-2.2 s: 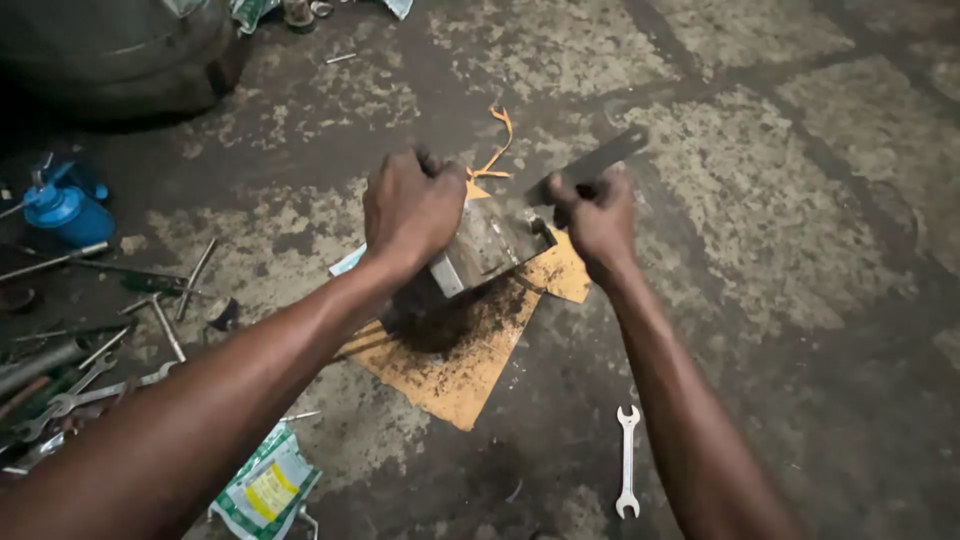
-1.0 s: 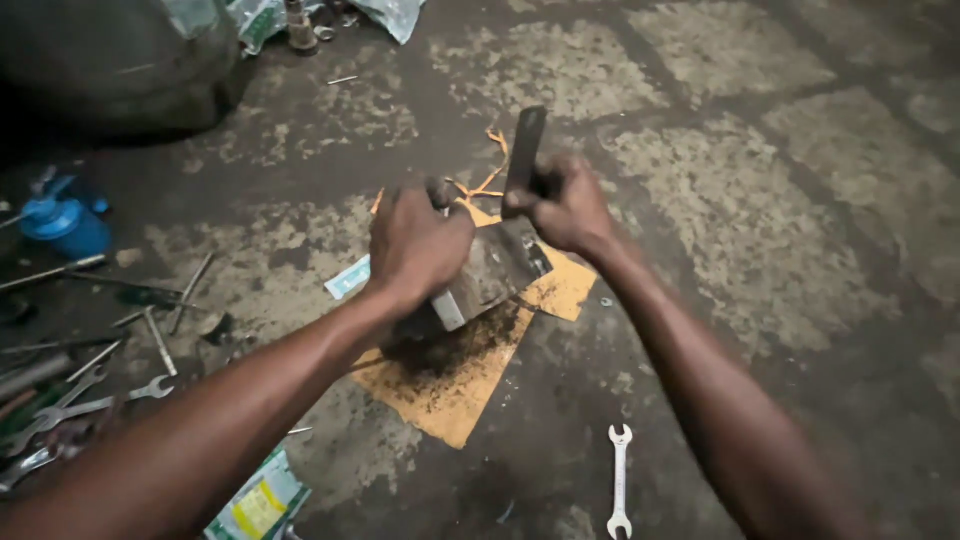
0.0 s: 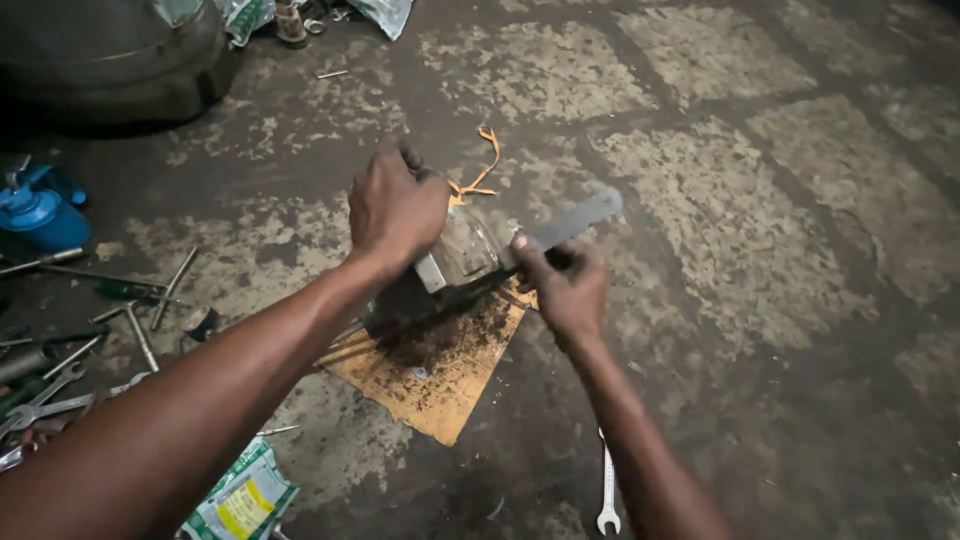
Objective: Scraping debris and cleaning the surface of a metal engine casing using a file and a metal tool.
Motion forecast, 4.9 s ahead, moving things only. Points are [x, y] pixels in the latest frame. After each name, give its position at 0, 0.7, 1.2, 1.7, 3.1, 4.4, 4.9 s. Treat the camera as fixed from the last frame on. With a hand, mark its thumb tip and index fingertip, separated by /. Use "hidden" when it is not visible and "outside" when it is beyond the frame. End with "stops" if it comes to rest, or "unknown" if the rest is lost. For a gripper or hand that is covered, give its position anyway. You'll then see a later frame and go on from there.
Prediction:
metal engine casing: [450, 264] [454, 267] [454, 269] [448, 266] [447, 266] [456, 244] [446, 238]
flat metal scraper blade: [564, 226] [562, 226] [560, 223] [554, 224] [581, 203] [518, 184] [503, 197]
left hand: [426, 174]/[408, 161] [433, 178]/[415, 170] [448, 183]/[414, 174] [437, 187]/[408, 171] [448, 203]/[428, 205] [425, 259]/[439, 187] [418, 256]/[433, 189]
right hand: [521, 242]/[524, 254] [540, 238]/[542, 245] [542, 245]/[540, 246] [534, 246]/[539, 246] [527, 220]/[537, 224] [481, 209]/[493, 205] [466, 218]/[472, 214]

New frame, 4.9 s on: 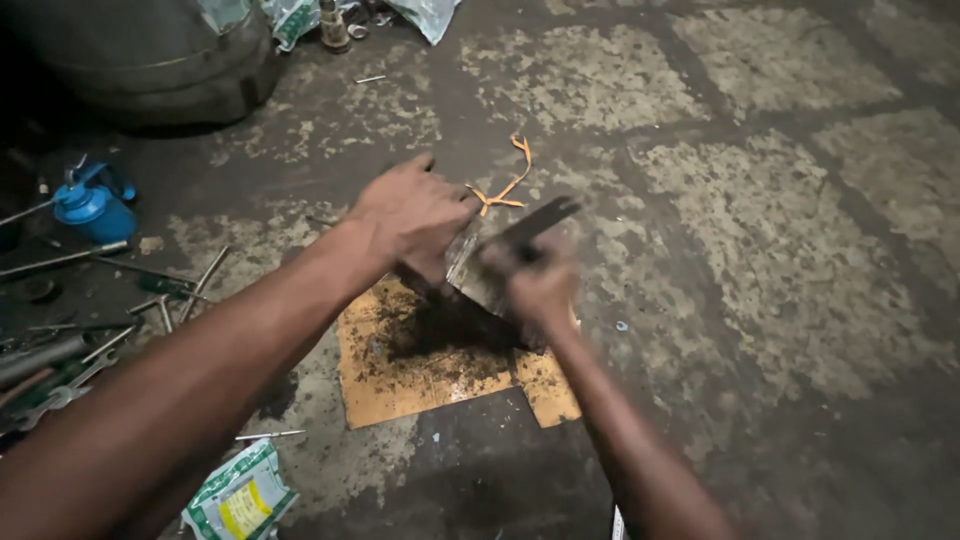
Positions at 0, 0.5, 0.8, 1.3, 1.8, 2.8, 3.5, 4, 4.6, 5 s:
metal engine casing: [465, 270] [463, 272] [468, 276] [485, 285] [465, 274] [476, 285] [480, 274] stops
flat metal scraper blade: [530, 228] [509, 248] [544, 232] [537, 194] [509, 213] [521, 214] [540, 304] [550, 326] [569, 322] [564, 319]
left hand: [433, 288]/[454, 217] [433, 273]/[463, 219] [425, 272]/[463, 217] [424, 301]/[447, 237] [435, 274]/[455, 218] [433, 278]/[457, 225] [452, 314]/[464, 206] [452, 290]/[443, 230] [456, 305]/[453, 221] [458, 306]/[450, 219]
right hand: [488, 249]/[495, 244] [486, 278]/[506, 260] [501, 259]/[508, 254] [511, 231]/[530, 227] [503, 234]/[514, 233] [515, 228]/[534, 214] [528, 301]/[527, 310] [533, 315]/[526, 319] [537, 309]/[529, 325] [536, 306]/[529, 313]

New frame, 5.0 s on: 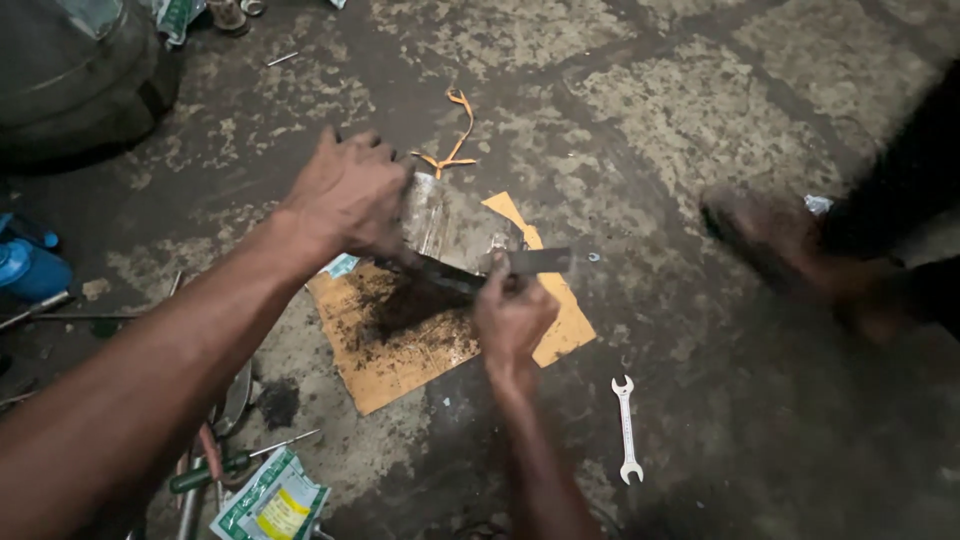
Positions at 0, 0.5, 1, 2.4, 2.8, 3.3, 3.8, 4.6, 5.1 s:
flat metal scraper blade: [526, 261] [509, 257] [512, 249] [507, 185] [525, 191] [526, 170] [506, 183] [499, 186] [579, 182]
left hand: [419, 269]/[391, 185] [414, 269]/[377, 210] [409, 259]/[385, 202] [437, 280]/[405, 173] [437, 276]/[396, 194] [437, 274]/[408, 177] [439, 267]/[415, 165] stops
right hand: [497, 255]/[493, 263] [490, 255]/[487, 263] [486, 244]/[490, 252] [525, 202]/[533, 184] [524, 181]/[523, 189] [487, 205]/[515, 190] [513, 194]/[537, 190] [490, 206]/[518, 192] [546, 190]/[547, 186]

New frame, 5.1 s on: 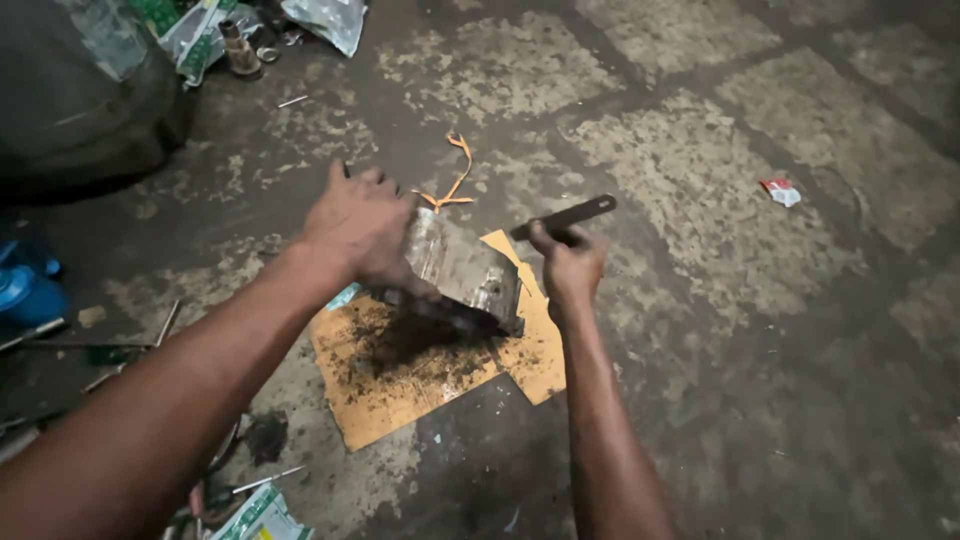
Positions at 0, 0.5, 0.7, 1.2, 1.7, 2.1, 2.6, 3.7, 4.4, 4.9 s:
flat metal scraper blade: [564, 218] [525, 224] [534, 226] [599, 241] [554, 274] [558, 238] [564, 259] [554, 296] [584, 292] [573, 245]
left hand: [428, 304]/[401, 203] [431, 302]/[396, 212] [432, 302]/[401, 211] [431, 305]/[390, 229] [436, 306]/[397, 213] [436, 306]/[395, 227] [430, 307]/[394, 213] [430, 302]/[390, 225] [427, 296]/[394, 206] [425, 297]/[385, 219]
right hand: [533, 225]/[534, 221] [515, 236]/[516, 229] [525, 233]/[520, 229] [561, 256]/[565, 256] [524, 278]/[525, 283] [532, 280]/[527, 276] [532, 267]/[533, 265] [535, 291]/[542, 289] [523, 284]/[525, 291] [525, 253]/[530, 259]

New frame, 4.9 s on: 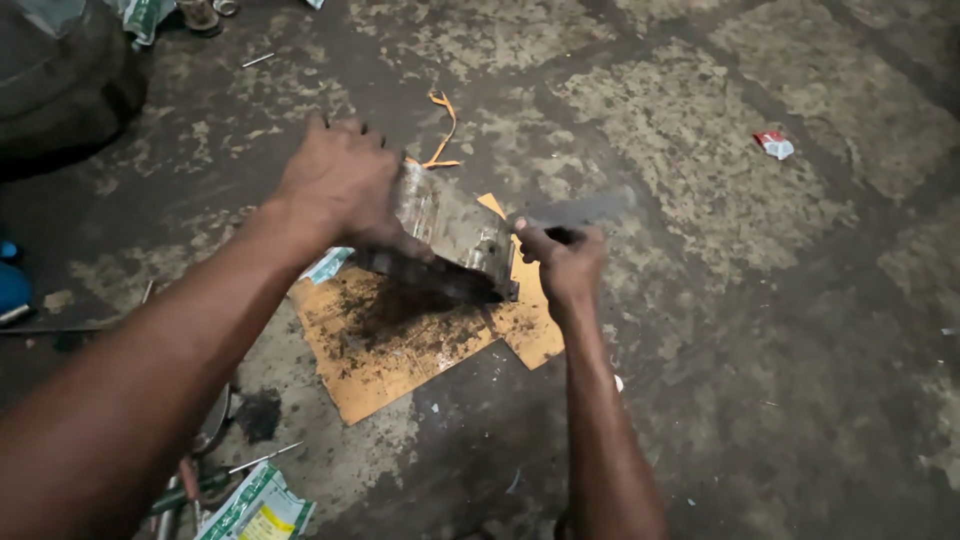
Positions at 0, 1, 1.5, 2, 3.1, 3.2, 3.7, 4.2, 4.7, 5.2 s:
metal engine casing: [414, 222] [418, 228] [429, 229] [431, 227] [436, 228] [436, 227] [441, 223] [435, 225] [434, 220] [435, 217]
flat metal scraper blade: [573, 212] [529, 120] [498, 190] [481, 214] [587, 202] [570, 218] [541, 238] [576, 194] [559, 212] [534, 244]
left hand: [420, 267]/[375, 186] [428, 266]/[388, 179] [432, 267]/[387, 195] [436, 267]/[390, 182] [444, 271]/[402, 176] [445, 268]/[399, 183] [447, 266]/[401, 182] [444, 264]/[394, 192] [440, 262]/[396, 179] [445, 257]/[400, 180]
right hand: [523, 221]/[527, 227] [511, 172]/[519, 186] [494, 231]/[504, 244] [503, 241]/[501, 243] [574, 236]/[579, 235] [557, 249]/[569, 247] [528, 266]/[537, 254] [556, 219]/[557, 226] [536, 232]/[547, 242] [528, 261]/[531, 258]

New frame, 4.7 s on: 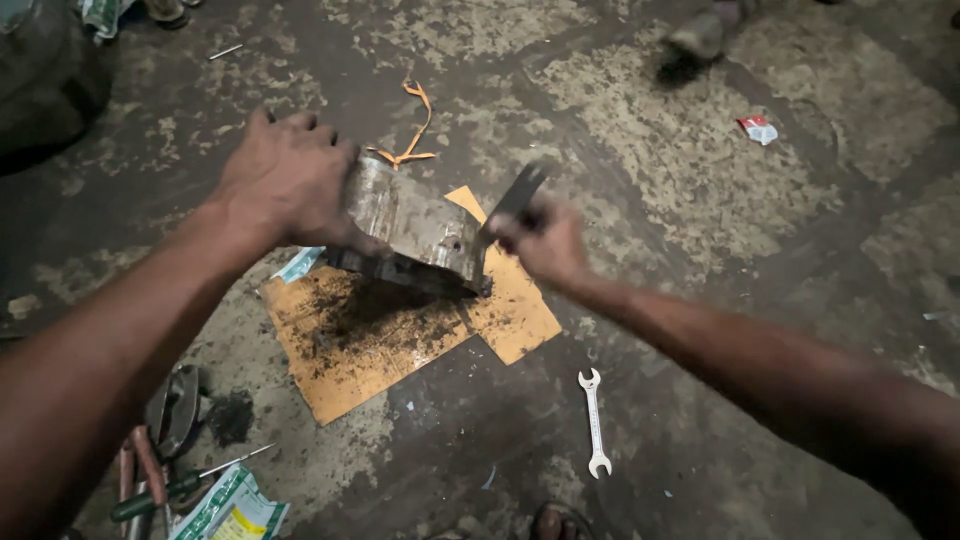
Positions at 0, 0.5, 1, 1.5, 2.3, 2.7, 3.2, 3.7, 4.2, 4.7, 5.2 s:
metal engine casing: [375, 216] [373, 214] [376, 212] [380, 214] [381, 218] [361, 201] [355, 209] [340, 133] [397, 241] [432, 172] [418, 165]
flat metal scraper blade: [511, 204] [491, 238] [474, 278] [510, 214] [499, 272] [513, 288] [531, 297] [568, 298] [625, 234] [693, 62] [750, 100]
left hand: [381, 260]/[334, 174] [384, 256]/[335, 175] [383, 263]/[334, 172] [383, 267]/[329, 188] [387, 263]/[346, 164] [410, 271]/[417, 164] [422, 279]/[444, 188] [286, 111]/[261, 56] [378, 274]/[340, 83] [433, 219]/[444, 66] [449, 205]/[459, 69]
right hand: [487, 226]/[502, 235] [484, 256]/[489, 252] [471, 292]/[475, 290] [494, 234]/[499, 235] [490, 299]/[496, 289] [537, 306]/[527, 303] [558, 316]/[563, 310] [599, 323]/[589, 311] [647, 265]/[644, 253] [631, 120]/[635, 148] [682, 123]/[687, 132]

